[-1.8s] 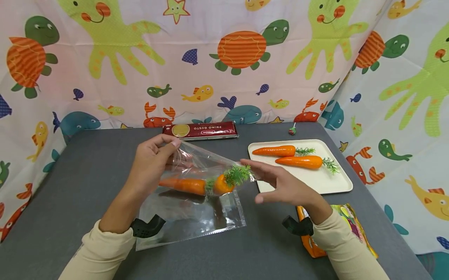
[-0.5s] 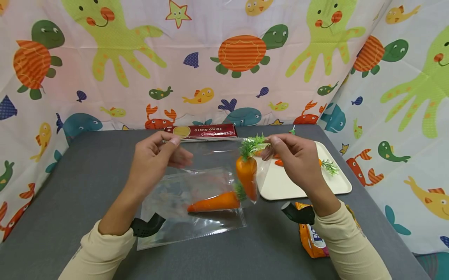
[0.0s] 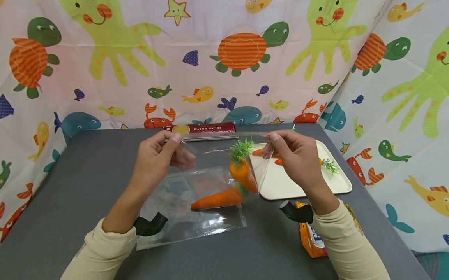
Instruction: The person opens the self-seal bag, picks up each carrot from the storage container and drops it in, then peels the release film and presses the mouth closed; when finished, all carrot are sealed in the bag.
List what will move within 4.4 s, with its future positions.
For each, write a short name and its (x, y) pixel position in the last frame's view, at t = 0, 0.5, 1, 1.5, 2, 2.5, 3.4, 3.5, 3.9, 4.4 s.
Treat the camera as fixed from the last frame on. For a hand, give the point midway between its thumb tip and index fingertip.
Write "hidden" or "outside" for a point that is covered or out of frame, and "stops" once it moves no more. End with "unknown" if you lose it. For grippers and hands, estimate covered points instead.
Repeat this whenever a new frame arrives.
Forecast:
clear self-seal plastic bag: (219, 170) (221, 168) (219, 167) (217, 166) (212, 165) (209, 165) (199, 174) stops
slender toy carrot: (221, 199) (224, 199) (214, 194) (211, 192) (203, 191) (198, 192) (190, 203) stops
plump toy carrot: (243, 174) (235, 178) (224, 179) (222, 177) (215, 176) (212, 180) (210, 186) stops
left hand: (186, 141) (198, 155) (192, 148) (190, 142) (187, 139) (195, 142) (205, 145) stops
right hand: (269, 138) (270, 135) (269, 136) (269, 134) (266, 132) (237, 133) (210, 130) (212, 130) (210, 134) (213, 134)

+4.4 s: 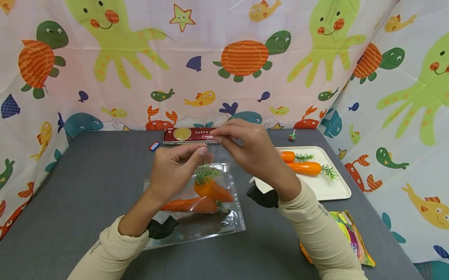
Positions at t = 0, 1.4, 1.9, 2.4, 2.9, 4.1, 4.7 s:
left hand: (210, 150) (211, 153) (210, 153) (213, 151) (213, 151) (214, 152) (219, 153)
right hand: (215, 138) (220, 137) (217, 138) (217, 140) (216, 142) (222, 147) (229, 143)

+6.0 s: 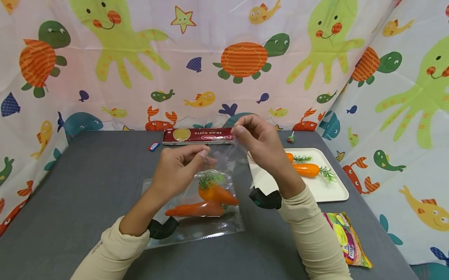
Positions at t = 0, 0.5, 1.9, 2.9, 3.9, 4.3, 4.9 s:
clear self-seal plastic bag: (206, 179) (204, 177) (197, 176) (192, 176) stops
slender toy carrot: (199, 210) (196, 207) (186, 203) (181, 203) (176, 200) stops
plump toy carrot: (217, 194) (213, 193) (203, 188) (197, 188) (191, 185) stops
thin release film strip: hidden (238, 145) (251, 147) (272, 152) (289, 165) (269, 179) (263, 211)
left hand: (213, 153) (204, 148) (192, 143) (182, 141) (175, 138) stops
right hand: (238, 129) (244, 135) (266, 150) (292, 156) (310, 170) (291, 187) (282, 208)

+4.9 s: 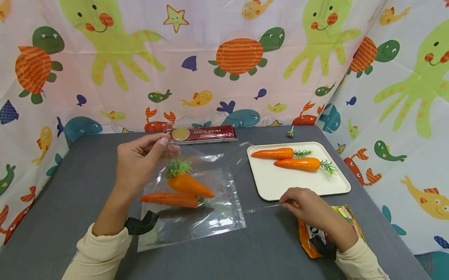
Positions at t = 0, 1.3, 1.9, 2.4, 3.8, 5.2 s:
clear self-seal plastic bag: (188, 173) (193, 174) (204, 174) (209, 176) (211, 178) (213, 177)
slender toy carrot: (173, 200) (179, 200) (200, 203) (204, 204) (210, 203) (210, 202)
plump toy carrot: (189, 185) (196, 187) (210, 187) (213, 189) (218, 190) (218, 187)
thin release film strip: (263, 208) (263, 217) stops
left hand: (173, 140) (180, 141) (176, 146) (176, 150) stops
right hand: (282, 204) (244, 164) (250, 157) (251, 155) (257, 154) (258, 150)

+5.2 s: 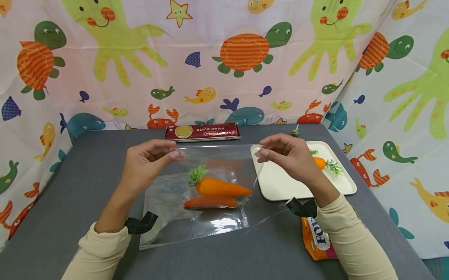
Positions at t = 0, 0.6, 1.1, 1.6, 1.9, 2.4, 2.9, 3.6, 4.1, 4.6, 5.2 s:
clear self-seal plastic bag: (215, 177) (216, 171) (216, 174) (216, 174) (216, 174) (217, 170) (218, 168) (178, 163) (143, 167) (110, 173) (100, 182)
slender toy carrot: (213, 203) (212, 193) (212, 194) (214, 192) (215, 192) (216, 193) (212, 191) (173, 198) (132, 198) (97, 203) (84, 211)
plump toy carrot: (221, 187) (222, 181) (221, 184) (224, 184) (224, 184) (224, 181) (221, 179) (178, 172) (141, 169) (107, 175) (95, 184)
left hand: (179, 151) (181, 148) (186, 148) (204, 158) (204, 159) (200, 159) (205, 167) (166, 146) (127, 143) (92, 153) (85, 166)
right hand: (263, 151) (261, 141) (250, 158) (243, 160) (242, 159) (247, 151) (244, 161) (208, 174) (171, 173) (138, 182) (131, 188)

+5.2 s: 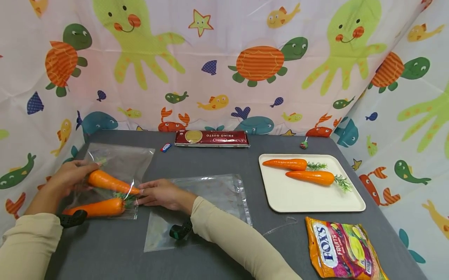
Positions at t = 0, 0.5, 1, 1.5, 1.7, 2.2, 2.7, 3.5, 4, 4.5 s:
slender toy carrot: (100, 208) (103, 207) (112, 207) stops
plump toy carrot: (110, 182) (113, 183) (120, 181) stops
clear self-seal plastic bag: (195, 212) (195, 212) (195, 212) (195, 212) (195, 212) (206, 205) stops
left hand: (98, 163) (95, 166) (162, 158) (206, 171) (215, 184) (231, 198) (231, 202) (231, 205) (227, 201) (219, 198)
right hand: (142, 189) (163, 183) (208, 167) (239, 164) (247, 168) (243, 195) (243, 198) stops

